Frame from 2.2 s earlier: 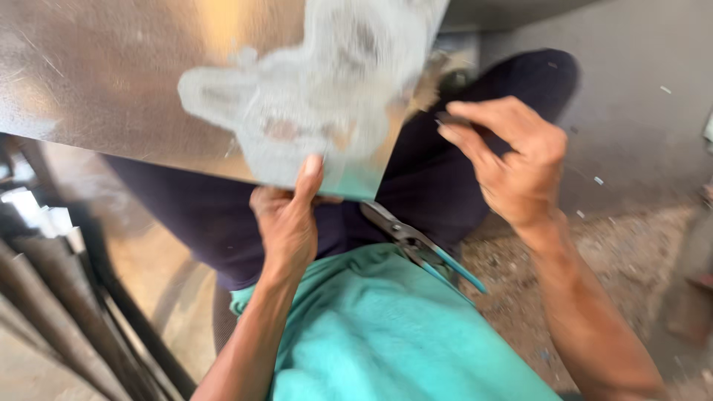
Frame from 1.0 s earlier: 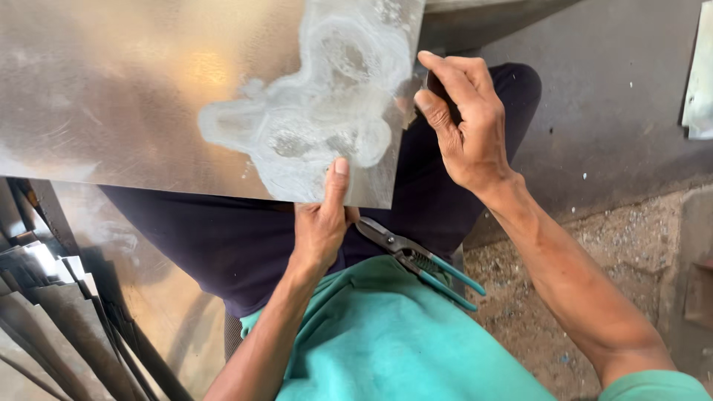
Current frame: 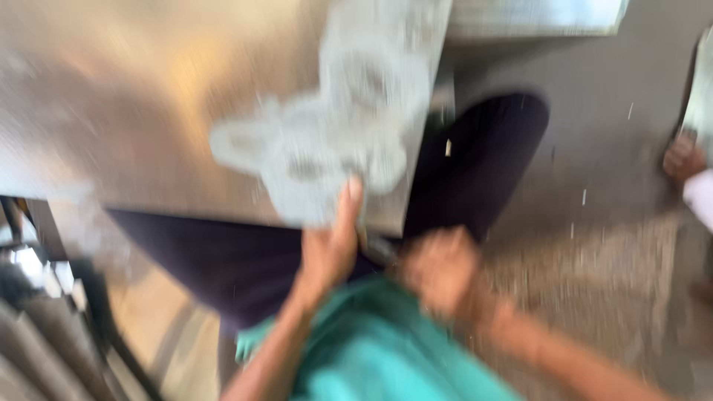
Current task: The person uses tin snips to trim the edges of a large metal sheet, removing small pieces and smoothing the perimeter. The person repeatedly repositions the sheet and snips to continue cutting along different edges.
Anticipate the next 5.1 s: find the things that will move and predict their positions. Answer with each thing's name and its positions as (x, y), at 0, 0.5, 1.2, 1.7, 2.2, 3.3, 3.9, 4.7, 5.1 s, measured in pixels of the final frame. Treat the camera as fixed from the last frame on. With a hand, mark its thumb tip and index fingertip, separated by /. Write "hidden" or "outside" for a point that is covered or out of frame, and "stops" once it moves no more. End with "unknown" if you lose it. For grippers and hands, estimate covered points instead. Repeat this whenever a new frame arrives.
large metal sheet with white stain: (217, 111) (299, 97) (368, 89) (315, 142) (253, 152) (243, 148) (230, 147) (201, 191) (207, 192)
tin snips with teal handles: (382, 252) (438, 280) (465, 204) (444, 257) (349, 251) (331, 226) (362, 230) (360, 198) (343, 200)
small dark notched metal template: (433, 157) (435, 212) stops
left hand: (344, 178)/(343, 160) (389, 149)/(390, 148) (459, 149)/(455, 143) (359, 204)/(338, 178) (263, 259)/(266, 256) (288, 251)/(289, 254) (233, 254)/(223, 248) (234, 279)/(222, 253) (225, 278)/(213, 254)
right hand: (412, 265)/(398, 247) (451, 303)/(449, 278) (471, 259)/(450, 241) (459, 289)/(453, 288) (392, 285)/(367, 263) (371, 249)/(373, 245) (414, 253)/(395, 246) (424, 207)/(395, 194) (408, 195)/(376, 190)

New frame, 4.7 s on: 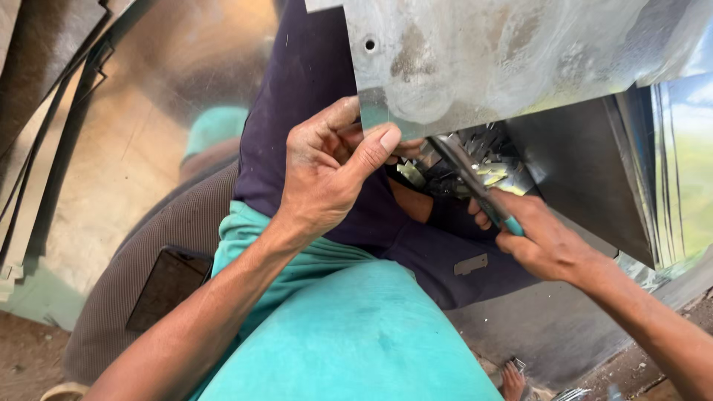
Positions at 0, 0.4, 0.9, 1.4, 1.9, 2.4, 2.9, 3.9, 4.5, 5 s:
large metal sheet with white stain: (501, 50) (503, 57) (497, 53) (569, 106) (554, 95) (471, 43) (485, 44) outside hidden hidden
tin snips with teal handles: (477, 189) (470, 181) (440, 191) (408, 236) (410, 230) (405, 226) (399, 191) (336, 257) stops
left hand: (393, 140)/(403, 108) (396, 131)/(406, 102) (434, 76)/(432, 79) (572, 187)/(565, 190) (555, 184)/(548, 180) (461, 122)/(455, 116) (438, 106)/(431, 105) outside (699, 68)/(641, 77) (463, 126)/(449, 134)
right hand: (502, 243)/(479, 213) (511, 224)/(481, 196) (498, 252)/(462, 229) (460, 267)/(455, 229) (469, 244)/(463, 225) (452, 240)/(448, 236) (437, 223)/(428, 218) (499, 165)/(486, 166) (525, 252)/(521, 238) (638, 252)/(656, 246)

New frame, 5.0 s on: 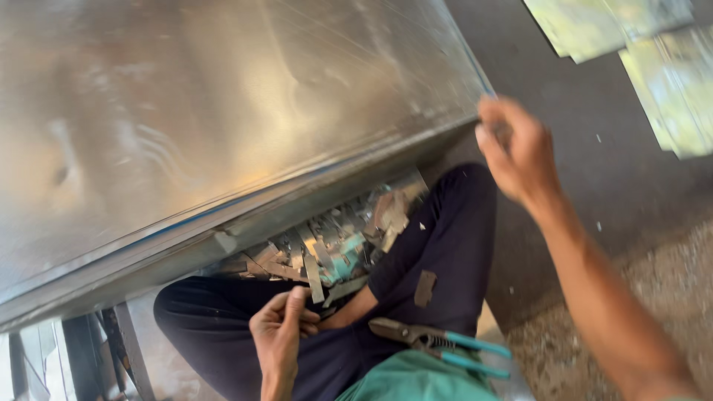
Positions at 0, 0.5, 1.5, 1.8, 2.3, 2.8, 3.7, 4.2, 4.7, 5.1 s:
large plain shiny metal sheet: (212, 106) (243, 108) (292, 180) (303, 204) (313, 210) (316, 203) (331, 211) (337, 211) (342, 251) (323, 279)
tin snips with teal handles: (435, 341) (435, 341) (435, 341) (435, 341) (435, 341) (435, 341) (435, 341) (435, 341) (537, 344) (448, 284)
small dark notched metal template: (424, 288) (424, 288) (517, 232) (508, 219) hidden hidden (506, 226) (487, 252) (469, 275) (469, 275)
left hand: (301, 286)/(311, 287) (348, 278)/(354, 274) (427, 233)/(475, 200) (433, 285)/(477, 204) (446, 265)/(490, 189) (444, 281)/(485, 200) (453, 231)/(485, 190) (477, 280)/(473, 257) (359, 308)/(341, 286) (329, 360)/(336, 349)
right hand: (485, 130)/(488, 105) (450, 82)/(465, 43) (547, 240)/(552, 229) (536, 226)/(539, 216) (516, 211)/(519, 205) (577, 199)/(576, 195) (494, 234)/(494, 241) (513, 293)/(513, 271) (543, 355)/(527, 340) (480, 345)/(441, 332)

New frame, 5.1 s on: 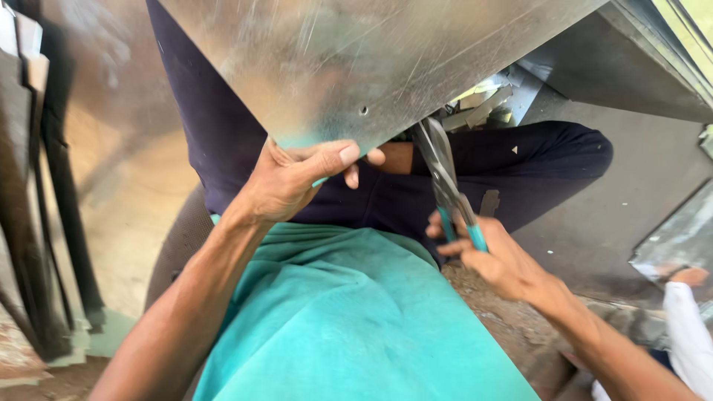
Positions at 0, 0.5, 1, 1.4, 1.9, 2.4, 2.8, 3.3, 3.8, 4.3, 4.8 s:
large plain shiny metal sheet: (362, 61) (348, 47) (536, 10) (650, 16) outside outside outside (710, 14) stops
tin snips with teal handles: (448, 189) (433, 178) (489, 196) (485, 182) (491, 161) (516, 146) (565, 151) (502, 241) (499, 237) (494, 237) (473, 251)
left hand: (382, 134)/(396, 131) (330, 143)/(331, 121) (487, 119)/(482, 111) (546, 108)/(542, 100) (499, 124)/(495, 120) (486, 132)/(482, 126) (514, 131)/(517, 122) (599, 142)/(592, 125) (575, 120)/(560, 104) (582, 149)/(567, 124) (625, 220)/(667, 215)
right hand: (466, 260)/(432, 220) (451, 239)/(439, 227) (430, 263)/(417, 219) (428, 239)/(424, 203) (436, 208)/(427, 194) (449, 180)/(446, 171) (491, 191)/(484, 190) (449, 277)/(442, 270) (446, 271)/(439, 267) (443, 271)/(436, 266) (433, 266)/(426, 263)

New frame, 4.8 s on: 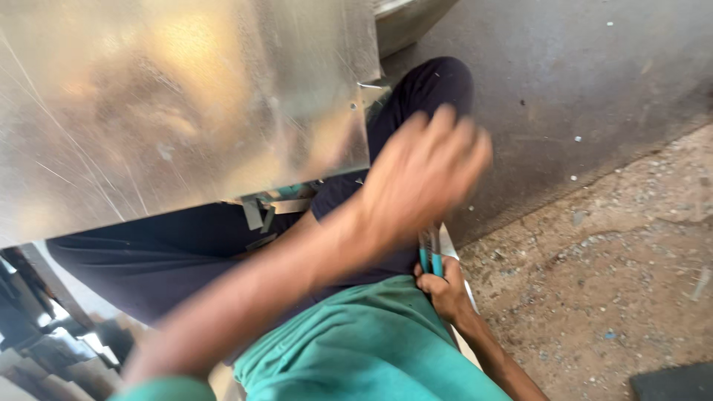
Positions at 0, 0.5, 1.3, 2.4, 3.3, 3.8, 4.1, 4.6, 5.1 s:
large plain shiny metal sheet: (184, 102) (184, 102) (184, 102) (227, 79) (172, 150) (118, 229) (85, 245) (79, 246) (138, 209)
tin snips with teal handles: (431, 247) (428, 225) (427, 224) (392, 186) (426, 244) (338, 230) (332, 223) (314, 226) (397, 225)
left hand: (454, 163)/(476, 132) (392, 36)/(405, 28) (382, 76)/(377, 63) (385, 109)/(385, 102) (290, 186)/(290, 180) (227, 258)/(204, 225) (224, 256)/(203, 229) (229, 254)/(210, 228) (203, 263)/(210, 235)
right hand: (423, 279)/(418, 278) (424, 276)/(416, 275) (423, 274)/(417, 273) (372, 249)/(353, 218) (438, 283)/(428, 276) (381, 264)/(348, 239) (378, 262)/(347, 233) (350, 264)/(342, 253) (429, 268)/(414, 256)

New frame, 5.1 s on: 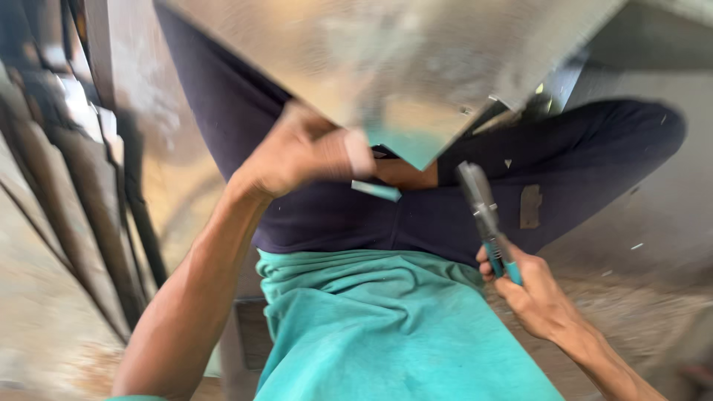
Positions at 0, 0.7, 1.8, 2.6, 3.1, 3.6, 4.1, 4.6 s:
large plain shiny metal sheet: (396, 61) (519, 45) (478, 43) (527, 25) (448, 44) outside (288, 82) (260, 105)
tin snips with teal handles: (488, 226) (509, 200) (512, 179) (542, 189) (532, 215) outside (454, 165) (463, 153)
left hand: (359, 157)/(373, 130) (525, 132)/(525, 125) (462, 96)/(460, 88) (573, 64)/(553, 77) (561, 113)/(549, 110) outside/(9, 10) (332, 102)/(348, 86) (333, 135)/(346, 112)
right hand: (501, 281)/(483, 261) (483, 253)/(469, 241) (533, 234)/(527, 231) (562, 219)/(566, 221) (505, 262)/(492, 243) (679, 206)/(691, 191) (482, 231)/(452, 199) (502, 211)/(485, 194)

